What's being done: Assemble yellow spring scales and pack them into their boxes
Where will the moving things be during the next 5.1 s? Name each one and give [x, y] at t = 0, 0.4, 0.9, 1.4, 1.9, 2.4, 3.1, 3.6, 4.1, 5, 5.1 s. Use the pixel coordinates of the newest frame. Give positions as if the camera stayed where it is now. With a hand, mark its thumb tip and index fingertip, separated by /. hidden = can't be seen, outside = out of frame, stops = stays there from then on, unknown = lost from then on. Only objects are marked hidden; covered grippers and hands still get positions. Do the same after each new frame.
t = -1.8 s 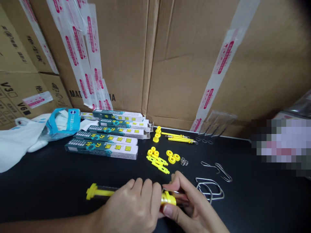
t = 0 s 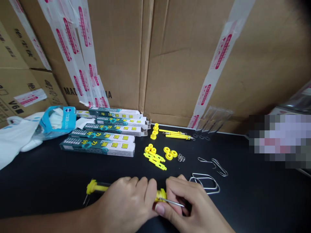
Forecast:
yellow spring scale with clear tube: [127, 192] [126, 191] [124, 189] [123, 187] [123, 188] [122, 193] [121, 193] [122, 193] [127, 188] [134, 182] [133, 187]
metal wire loop handle: [173, 203] [172, 199] [167, 191] [167, 190] [168, 192] [160, 191] [158, 188] [157, 191] [172, 203] [174, 200] [173, 197]
left hand: [155, 196]/[149, 200] [149, 194]/[146, 198] [152, 188]/[146, 193] [154, 185]/[144, 187] [156, 185]/[146, 191] [162, 192]/[149, 195] [159, 189]/[149, 190] [154, 191]/[150, 183] [151, 187]/[153, 178] [147, 182]/[154, 177] [146, 182]/[153, 178]
right hand: [152, 199]/[180, 210] [155, 203]/[175, 211] [160, 199]/[170, 198] [179, 183]/[166, 184] [169, 204]/[163, 173] [165, 190]/[152, 186] [163, 191]/[148, 170] [146, 224]/[147, 176] [160, 196]/[158, 170] [171, 195]/[164, 179] [169, 194]/[163, 179]

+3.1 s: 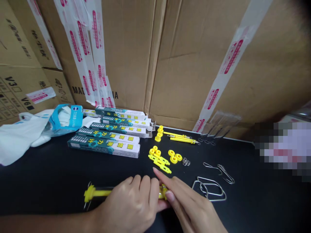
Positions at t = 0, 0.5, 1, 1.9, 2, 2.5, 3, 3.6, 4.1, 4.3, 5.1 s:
yellow spring scale with clear tube: [126, 193] [127, 193] [133, 189] [140, 183] [138, 188] [140, 184] [137, 192] [135, 195] [137, 194] [138, 193] [168, 168]
metal wire loop handle: [164, 190] [162, 194] [178, 207] [180, 204] [179, 201] [170, 195] [167, 198] [168, 189] [168, 188] [169, 187] [195, 171]
left hand: [164, 192]/[154, 192] [158, 194]/[154, 185] [157, 189]/[158, 181] [153, 184]/[159, 179] [152, 184]/[159, 180] [157, 188]/[163, 177] [156, 199]/[160, 183] [157, 201]/[162, 186] [165, 199]/[164, 188] [158, 199]/[164, 186] [145, 182]/[145, 172]
right hand: [168, 194]/[154, 172] [151, 226]/[152, 178] [165, 199]/[165, 173] [176, 199]/[171, 182] [174, 197]/[170, 182] [171, 198]/[164, 181] [170, 203]/[163, 181] [177, 204]/[163, 185] [175, 201]/[162, 186] [176, 200]/[163, 182] [200, 166]/[190, 151]

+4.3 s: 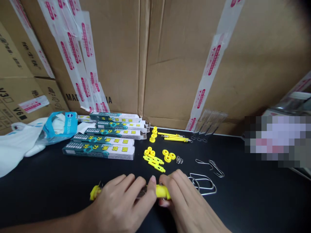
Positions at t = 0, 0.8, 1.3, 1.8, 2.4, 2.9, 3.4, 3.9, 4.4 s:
yellow spring scale with clear tube: [132, 192] [161, 167] [161, 163] [163, 163] [162, 165] [163, 163] [170, 158] [167, 164] [163, 164]
metal wire loop handle: [161, 185] [185, 167] [199, 158] [200, 156] [201, 162] [200, 160] [211, 155] [204, 158] [193, 150]
left hand: [149, 196]/[156, 184] [139, 183]/[140, 173] [138, 175]/[139, 168] [137, 172]/[139, 165] [136, 170]/[138, 163] [129, 167]/[138, 156] [126, 162]/[132, 166] [132, 167]/[136, 176] [138, 178]/[140, 176]
right hand: [167, 196]/[156, 180] [190, 163]/[180, 149] [183, 163]/[185, 153] [190, 155]/[180, 144] [185, 159]/[178, 155] [185, 159]/[179, 153] [196, 152]/[188, 148] [193, 155]/[185, 151] [194, 144]/[187, 136]

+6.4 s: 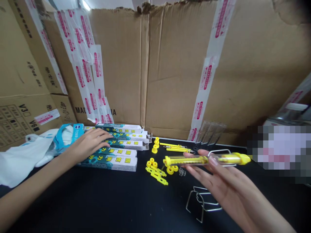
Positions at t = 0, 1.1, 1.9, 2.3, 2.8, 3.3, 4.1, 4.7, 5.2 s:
yellow spring scale with clear tube: [206, 160] [233, 150] [222, 154] [219, 154] [228, 154] [232, 154] [226, 154] [226, 161] [216, 160]
metal wire loop handle: [221, 157] [251, 145] [236, 149] [234, 151] [241, 155] [247, 154] [242, 148] [234, 157] [230, 155]
long teal and white box: [118, 144] [138, 165] [139, 167] [139, 165] [138, 164] [138, 164] [139, 165] [138, 165] [141, 171]
left hand: [110, 143]/[113, 138] [121, 171]/[127, 159] [126, 171]/[132, 161] [125, 168]/[131, 159] [125, 167]/[131, 158] [125, 167]/[131, 158] [125, 170]/[131, 160] [125, 168]/[131, 159] [124, 172]/[132, 164]
right hand: [208, 156]/[196, 150] [238, 147]/[224, 141] [219, 149]/[213, 148] [220, 150]/[212, 150] [225, 150]/[218, 149] [230, 150]/[222, 146] [231, 150]/[223, 148] [217, 157]/[216, 154] [214, 158]/[215, 153]

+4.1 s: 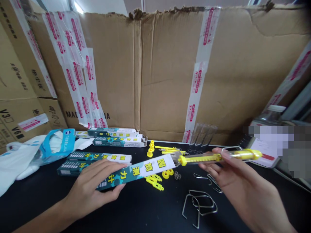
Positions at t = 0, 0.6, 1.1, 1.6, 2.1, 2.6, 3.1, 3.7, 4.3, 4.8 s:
yellow spring scale with clear tube: [219, 157] [219, 164] [209, 162] [188, 167] [187, 170] [186, 170] [183, 167] [189, 170] [186, 170] [190, 176]
metal wire loop handle: [232, 150] [226, 160] [222, 157] [201, 159] [198, 183] [197, 183] [197, 174] [201, 168] [185, 168] hidden
long teal and white box: [134, 172] [133, 172] [136, 178] [135, 180] [137, 180] [134, 176] [135, 175] [138, 182] [138, 177] [140, 186]
left hand: [119, 177]/[125, 167] [119, 175]/[125, 166] [118, 180]/[126, 171] [118, 182]/[126, 172] [118, 184]/[127, 172] [118, 180]/[125, 170] [117, 181]/[123, 169] [118, 186]/[127, 175] [119, 182]/[127, 171] [121, 189]/[131, 177]
right hand: [223, 152]/[216, 150] [210, 160]/[209, 156] [207, 161]/[208, 155] [200, 161]/[190, 159] [183, 174]/[185, 168] [201, 184]/[186, 165] [193, 175]/[186, 151] [199, 162]/[205, 158] [191, 170]/[181, 162] [183, 172]/[186, 174]

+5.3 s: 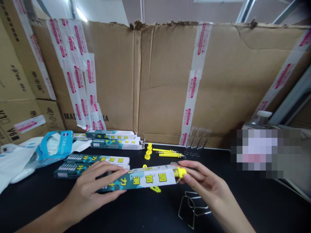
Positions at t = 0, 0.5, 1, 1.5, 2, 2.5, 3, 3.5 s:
long teal and white box: [135, 179] [134, 182] [136, 184] [136, 188] [137, 186] [135, 185] [137, 187] [137, 189]
left hand: [120, 185]/[128, 172] [118, 186]/[126, 174] [119, 191]/[126, 177] [118, 193]/[126, 179] [120, 194]/[128, 179] [121, 191]/[129, 178] [123, 195]/[130, 181] [123, 196]/[130, 182]
right hand: [184, 171]/[179, 165] [183, 174]/[185, 178] [187, 176]/[192, 181] [183, 185]/[168, 179] [177, 183]/[174, 162] [178, 184]/[176, 161] [179, 178]/[175, 170] [176, 179]/[181, 187]

